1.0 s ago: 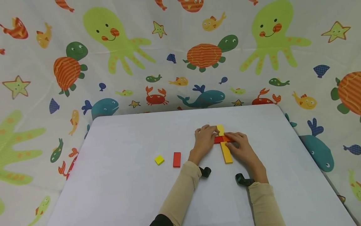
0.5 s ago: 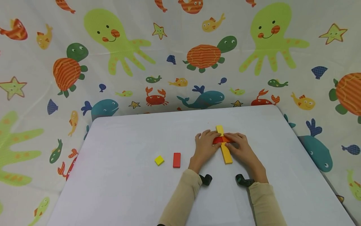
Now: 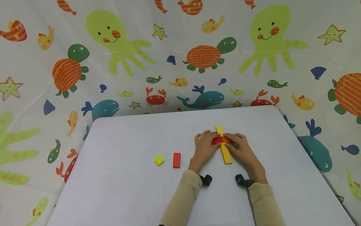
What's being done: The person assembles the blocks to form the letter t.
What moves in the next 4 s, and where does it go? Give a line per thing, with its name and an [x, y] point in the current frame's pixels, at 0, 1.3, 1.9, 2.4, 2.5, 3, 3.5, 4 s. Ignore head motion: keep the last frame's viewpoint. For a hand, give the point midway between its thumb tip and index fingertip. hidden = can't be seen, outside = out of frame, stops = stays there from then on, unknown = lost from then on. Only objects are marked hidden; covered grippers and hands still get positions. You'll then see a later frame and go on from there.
left hand: [218, 139] [213, 146] [209, 153] [199, 156] [194, 155] [172, 153] [156, 157] [155, 161]

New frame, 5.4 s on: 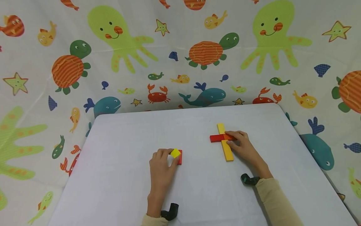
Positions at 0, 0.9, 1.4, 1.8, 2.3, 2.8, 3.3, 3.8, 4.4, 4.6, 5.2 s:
small yellow square block: [175, 154] [206, 159] [220, 165] [225, 166] [231, 168] [234, 167] stops
left hand: [173, 156] [204, 161] [218, 167] [223, 169] [230, 170] [232, 169] [233, 168] [233, 169] [230, 165] [226, 156] [221, 140]

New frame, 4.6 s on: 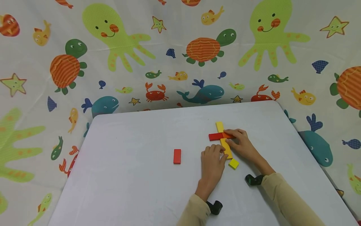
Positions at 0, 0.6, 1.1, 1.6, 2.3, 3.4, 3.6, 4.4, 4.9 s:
left hand: [224, 153] [220, 138] [219, 136] [219, 136] [216, 137] [177, 151] [174, 152] [174, 160] [175, 162]

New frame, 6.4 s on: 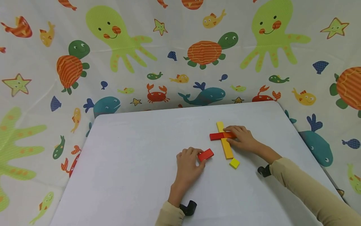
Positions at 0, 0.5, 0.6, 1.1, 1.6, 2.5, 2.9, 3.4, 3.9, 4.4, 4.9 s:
red rectangular block: [206, 155] [223, 159] [226, 158] [243, 161] [249, 163] [249, 165] [249, 165] [245, 165] stops
left hand: [201, 157] [218, 160] [222, 161] [237, 163] [243, 165] [245, 166] [244, 167] [238, 156] [226, 140] [226, 135] [226, 137]
right hand: [223, 136] [222, 136] [223, 136] [222, 137] [223, 137] [223, 136] [223, 136] [223, 136] [228, 136] [233, 140] [234, 149]

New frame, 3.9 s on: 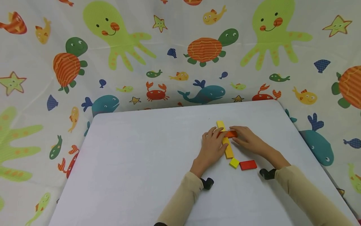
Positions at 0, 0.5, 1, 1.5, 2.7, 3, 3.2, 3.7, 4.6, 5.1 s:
right hand: [228, 135] [233, 139] [235, 148] [234, 159] [233, 164] [233, 164] [233, 164] [237, 166] [239, 167] [239, 167]

